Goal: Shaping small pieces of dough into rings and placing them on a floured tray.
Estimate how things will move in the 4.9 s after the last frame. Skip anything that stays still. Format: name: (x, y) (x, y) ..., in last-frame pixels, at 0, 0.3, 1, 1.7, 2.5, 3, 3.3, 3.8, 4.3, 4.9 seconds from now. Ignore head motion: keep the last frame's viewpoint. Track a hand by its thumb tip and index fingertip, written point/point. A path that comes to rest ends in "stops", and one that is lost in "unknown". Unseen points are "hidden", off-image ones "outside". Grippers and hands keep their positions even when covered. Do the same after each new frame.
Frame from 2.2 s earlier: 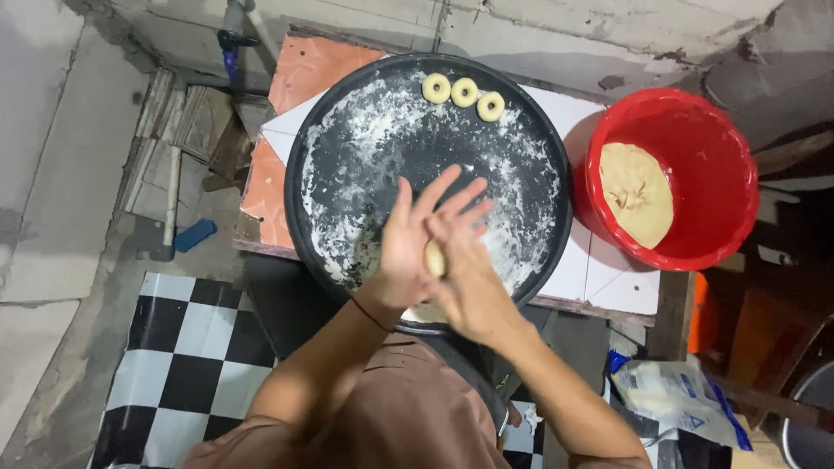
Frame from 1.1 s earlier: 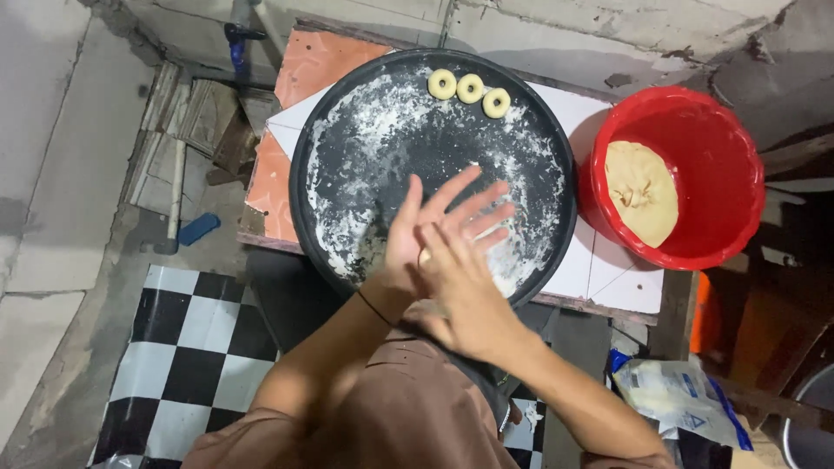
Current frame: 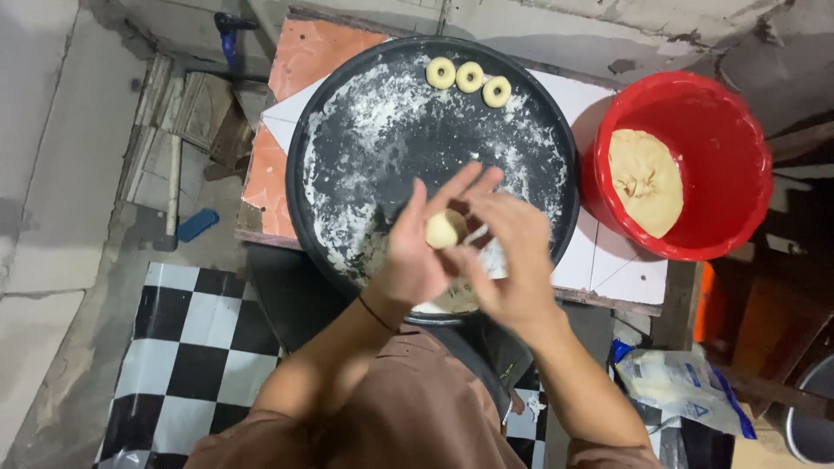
small piece of pale dough: (443, 231) (435, 252) (443, 255) (457, 245) (429, 254) (456, 239) (452, 248) (430, 254) (447, 265) (456, 245)
left hand: (409, 175)/(472, 160) (400, 170)/(470, 151) (398, 168)/(468, 146) (405, 180)/(474, 158) (389, 171)/(469, 150) (401, 178)/(460, 155) (403, 175)/(476, 159) (391, 163)/(470, 147) (428, 177)/(500, 184) (413, 176)/(486, 168)
right hand: (452, 245)/(456, 219) (426, 267)/(425, 210) (428, 273)/(438, 232) (424, 250)/(473, 187) (404, 272)/(414, 220) (436, 232)/(477, 174) (420, 245)/(464, 181) (408, 268)/(435, 209) (419, 264)/(473, 201) (422, 240)/(485, 168)

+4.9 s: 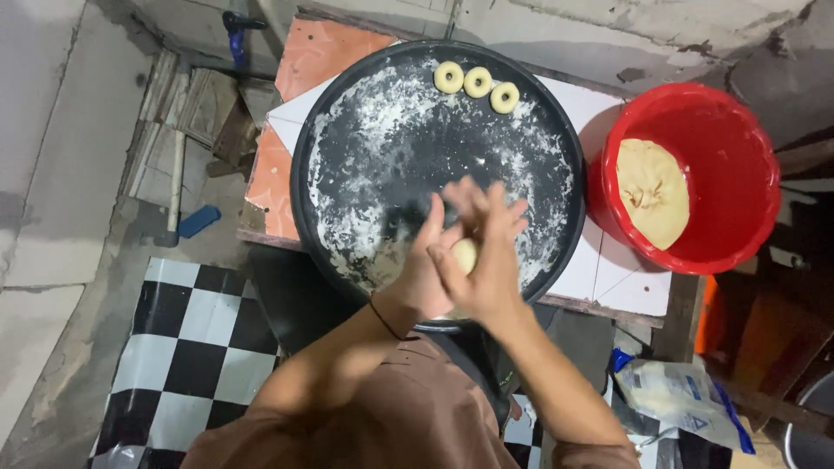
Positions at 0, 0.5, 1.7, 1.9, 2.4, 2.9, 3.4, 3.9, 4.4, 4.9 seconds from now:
small piece of pale dough: (463, 255) (451, 258) (459, 256) (459, 257) (420, 237) (435, 244) (434, 244) (434, 241) (442, 253) (456, 240)
left hand: (421, 184)/(494, 178) (401, 178)/(472, 159) (428, 179)/(508, 168) (427, 180)/(505, 170) (382, 171)/(449, 150) (396, 175)/(468, 156) (395, 173)/(467, 156) (396, 174)/(466, 157) (413, 179)/(480, 170) (418, 184)/(473, 184)
right hand: (429, 249)/(495, 179) (428, 268)/(446, 221) (467, 292)/(463, 260) (484, 287)/(473, 255) (453, 317)/(466, 289) (482, 291)/(475, 255) (499, 266)/(489, 240) (485, 290)/(487, 261) (469, 269)/(463, 246) (444, 265)/(455, 237)

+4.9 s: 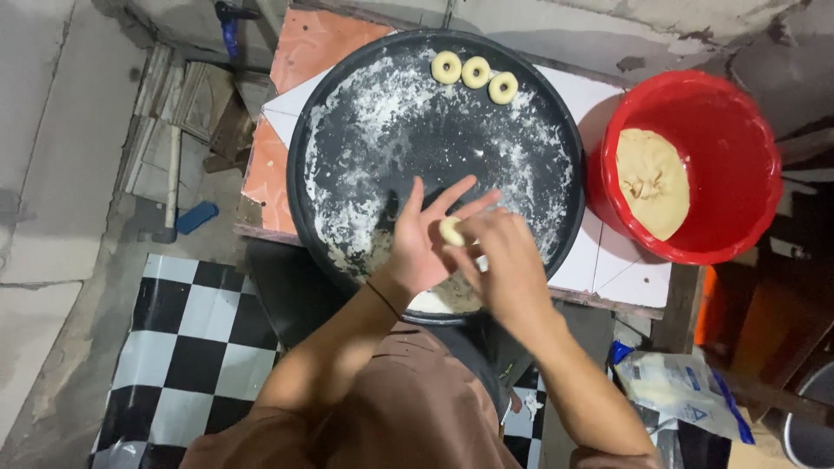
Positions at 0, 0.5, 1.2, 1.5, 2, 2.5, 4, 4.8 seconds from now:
small piece of pale dough: (453, 231) (426, 223) (443, 236) (445, 246) (452, 215) (456, 228) (469, 232) (462, 233)
left hand: (415, 175)/(471, 174) (391, 148)/(456, 134) (415, 162)/(482, 152) (418, 164)/(482, 151) (424, 161)/(481, 152) (442, 175)/(479, 152) (464, 236)/(461, 235) (456, 225)/(464, 229)
right hand: (442, 256)/(452, 228) (455, 312)/(462, 303) (476, 252)/(467, 228) (448, 253)/(453, 220) (464, 248)/(458, 218) (461, 238)/(467, 206) (472, 234)/(471, 216) (471, 242)/(464, 207)

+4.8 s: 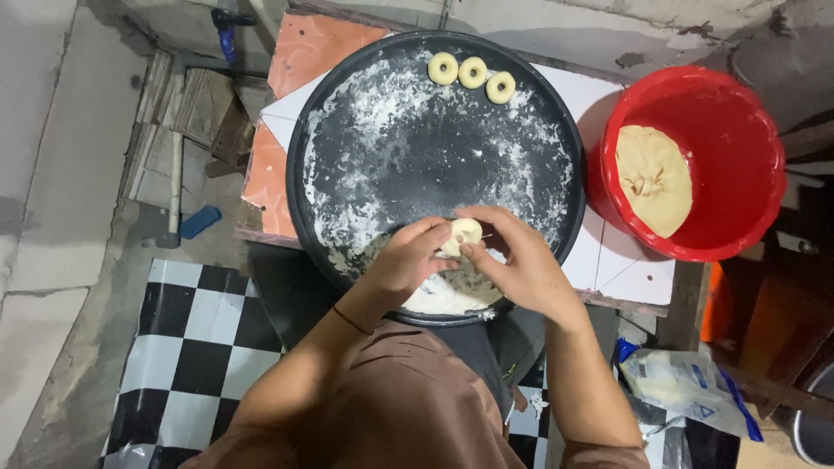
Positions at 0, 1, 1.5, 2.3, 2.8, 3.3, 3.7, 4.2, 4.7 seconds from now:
small piece of pale dough: (461, 237) (464, 238) (455, 232) (459, 242) (455, 243) (447, 238) (450, 237) (458, 237) (439, 241)
left hand: (454, 229)/(464, 233) (450, 240)/(459, 238) (446, 228)/(460, 235) (446, 224)/(464, 225) (443, 231)/(467, 232) (438, 224)/(459, 228) (437, 218)/(464, 220) (449, 230)/(470, 233) (415, 186)/(472, 189)
right hand: (470, 246)/(462, 211) (469, 235)/(461, 209) (463, 241)/(451, 212) (467, 248)/(472, 214) (465, 245)/(461, 218) (461, 241)/(458, 216) (461, 242)/(465, 208) (465, 242)/(460, 216) (446, 263)/(445, 236)

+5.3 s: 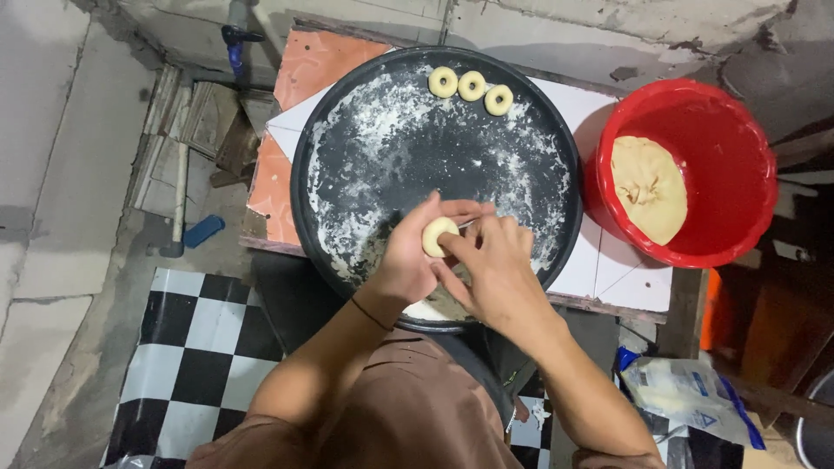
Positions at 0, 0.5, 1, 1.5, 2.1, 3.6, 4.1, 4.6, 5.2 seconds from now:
small piece of pale dough: (440, 237) (451, 225) (449, 232) (446, 231) (451, 235) (460, 231) (452, 238) (456, 249) (448, 241)
left hand: (433, 194)/(473, 200) (436, 182)/(483, 168) (442, 198)/(480, 171) (441, 204)/(474, 170) (442, 200)/(481, 196) (451, 201)/(481, 177) (439, 201)/(474, 175) (450, 206)/(490, 173) (436, 201)/(477, 184)
right hand: (440, 260)/(443, 243) (430, 263)/(439, 201) (456, 276)/(460, 223) (441, 288)/(440, 233) (457, 259)/(455, 236) (442, 252)/(458, 233) (455, 258)/(459, 236) (440, 268)/(455, 212) (442, 265)/(449, 248)

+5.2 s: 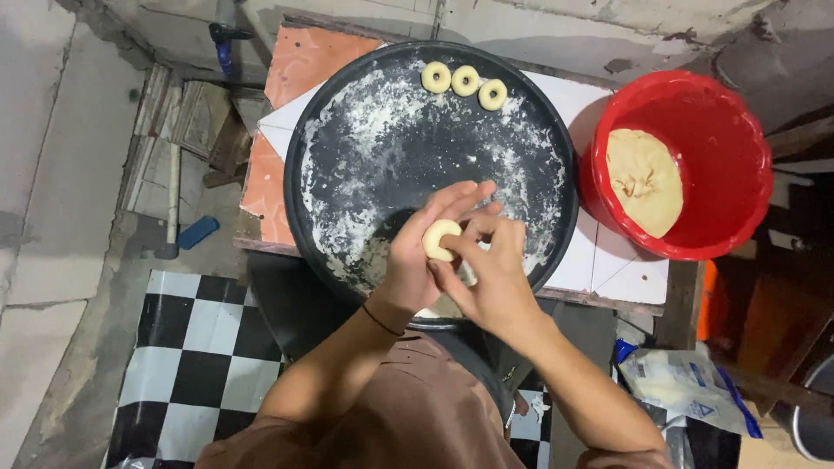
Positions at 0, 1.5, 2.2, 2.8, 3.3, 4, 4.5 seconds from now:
left hand: (430, 199)/(471, 182) (438, 202)/(454, 179) (423, 187)/(456, 162) (441, 196)/(466, 159) (430, 191)/(467, 193) (442, 195)/(486, 171) (425, 190)/(464, 161)
right hand: (437, 263)/(444, 247) (432, 265)/(437, 240) (442, 247)/(452, 225) (440, 257)/(445, 231) (455, 256)/(442, 237) (427, 263)/(454, 200) (448, 247)/(468, 200)

